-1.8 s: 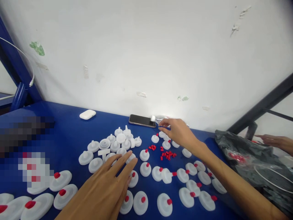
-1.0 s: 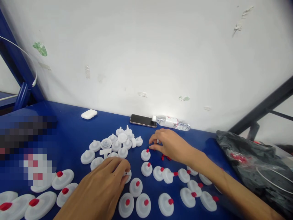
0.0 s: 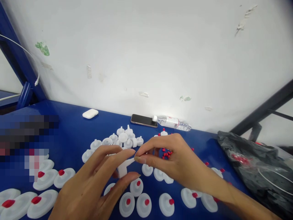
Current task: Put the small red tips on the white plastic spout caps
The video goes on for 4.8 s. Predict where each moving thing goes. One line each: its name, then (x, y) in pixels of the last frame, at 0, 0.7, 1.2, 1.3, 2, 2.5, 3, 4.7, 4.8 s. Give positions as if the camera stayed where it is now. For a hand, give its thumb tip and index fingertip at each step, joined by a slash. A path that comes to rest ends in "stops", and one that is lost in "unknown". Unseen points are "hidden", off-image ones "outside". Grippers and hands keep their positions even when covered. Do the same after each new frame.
white plastic spout cap: (124, 168) (124, 172) (131, 184) (138, 169) (155, 132) (148, 143) stops
white plastic spout cap: hidden hidden hidden hidden hidden (123, 172) (125, 168) (137, 156) (150, 132)
left hand: (131, 171)/(134, 152) (132, 175)/(134, 157) (133, 189)/(136, 176) (134, 185)/(141, 176) unknown
right hand: (138, 159)/(133, 161) (138, 163)/(136, 160) (137, 194)/(121, 168) (132, 207)/(125, 188) (149, 128)/(150, 131) (150, 133)/(149, 133) (159, 148)/(157, 150) (137, 169)/(128, 151) (150, 138)/(144, 127)

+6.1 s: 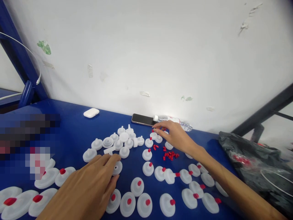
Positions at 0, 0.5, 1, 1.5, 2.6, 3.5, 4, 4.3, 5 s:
white plastic spout cap: (117, 167) (119, 164) (121, 165) (124, 165) (123, 161) (124, 164) (117, 168) stops
white plastic spout cap: (124, 152) (124, 152) (124, 152) (124, 152) (124, 152) (124, 152) (124, 152) (124, 152) (127, 160)
white plastic spout cap: (140, 141) (140, 141) (140, 141) (140, 141) (140, 141) (140, 142) (141, 142) (134, 148) (134, 148)
small red tip: hidden (155, 147) (149, 152) (132, 165) (135, 161) (130, 164) (119, 164) stops
left hand: (111, 172)/(120, 159) (112, 169)/(123, 153) unknown
right hand: (156, 130)/(153, 129) (159, 147)/(157, 148) (148, 150)/(145, 152) (135, 169)/(131, 170) (136, 158)/(129, 156) (134, 160)/(130, 148) (149, 144)/(138, 141) (147, 141)/(143, 141) (160, 148)/(157, 148)

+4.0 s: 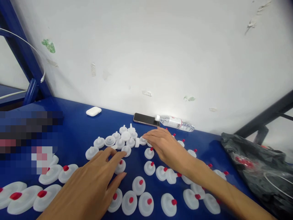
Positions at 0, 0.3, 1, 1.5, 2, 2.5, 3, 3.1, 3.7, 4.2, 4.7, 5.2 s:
white plastic spout cap: (126, 151) (126, 150) (129, 158) (129, 158) (131, 161) (140, 179) (141, 159) (141, 163) (133, 170) stops
white plastic spout cap: (143, 141) (137, 147) (137, 147) (137, 147) (137, 147) (137, 147) (137, 147) (137, 147) (135, 147) (132, 158) (128, 160) (119, 163)
small red tip: hidden hidden (156, 147) (149, 150) (140, 155) hidden hidden hidden (135, 166) stops
left hand: (119, 167)/(125, 154) (122, 165)/(128, 154) (127, 166)/(135, 143) (128, 164)/(134, 144) (128, 167)/(135, 150) (133, 180)/(146, 163) (126, 165)/(136, 149) (126, 166)/(138, 151) (125, 165)/(134, 156) (134, 170)/(137, 144) (127, 166)/(137, 142) (124, 169)/(124, 154)
right hand: (151, 143)/(140, 140) (149, 140)/(145, 140) (162, 147)/(159, 148) (157, 143)/(154, 146) (144, 156)/(137, 156) (139, 169)/(128, 169) (140, 156)/(137, 158) (139, 156)/(137, 161) (140, 153)/(135, 153) (143, 157)/(134, 163) unknown

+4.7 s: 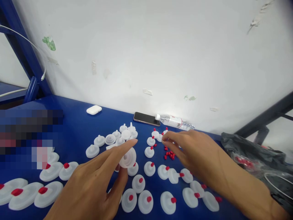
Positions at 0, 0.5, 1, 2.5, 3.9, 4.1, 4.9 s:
white plastic spout cap: (128, 158) (119, 161) (123, 154) (157, 141) (158, 154) stops
small red tip: hidden hidden (174, 140) hidden (161, 150) stops
left hand: (127, 164)/(137, 141) (124, 168)/(124, 152) (129, 159)/(130, 142) (124, 164)/(136, 158) (114, 164)/(126, 166) (123, 159)/(126, 158) unknown

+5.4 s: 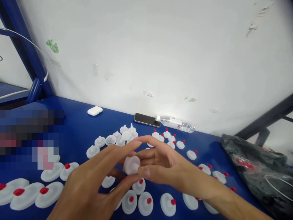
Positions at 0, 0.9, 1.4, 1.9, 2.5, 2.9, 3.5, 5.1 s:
white plastic spout cap: (132, 165) (181, 133) (182, 145) stops
white plastic spout cap: hidden (110, 151) (116, 154) (124, 151) (125, 153) (128, 157) (133, 163) (194, 143)
small red tip: hidden hidden hidden hidden hidden (180, 155) (180, 145) hidden
left hand: (135, 169)/(139, 145) (105, 154)/(116, 147) (106, 153)/(120, 149) (120, 153)/(121, 145) (122, 155)/(127, 140) unknown
right hand: (138, 174)/(131, 144) (183, 131)/(178, 129) (185, 146)/(182, 148) (192, 154)/(190, 159) (187, 152)/(184, 157) (182, 155)/(180, 157) (184, 148)/(177, 142) (190, 146)/(189, 138)

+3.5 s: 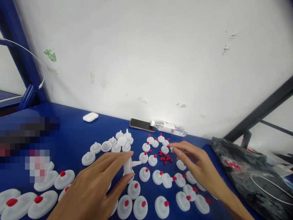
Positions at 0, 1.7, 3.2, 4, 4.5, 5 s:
white plastic spout cap: (129, 166) (185, 146) hidden (183, 156) (183, 156) hidden
white plastic spout cap: hidden hidden (111, 164) (144, 192) (152, 192) (177, 168)
small red tip: (172, 149) hidden hidden (187, 153) (187, 153) hidden
small red tip: hidden hidden (172, 159) (165, 190) hidden hidden
left hand: (138, 173)/(141, 150) (119, 163)/(129, 154) (109, 164)/(113, 157) (142, 192)/(157, 175) unknown
right hand: (176, 151)/(170, 146) (182, 149)/(181, 142) (173, 159)/(172, 161) (161, 204)/(161, 193) outside/(162, 189) (177, 181)/(169, 159)

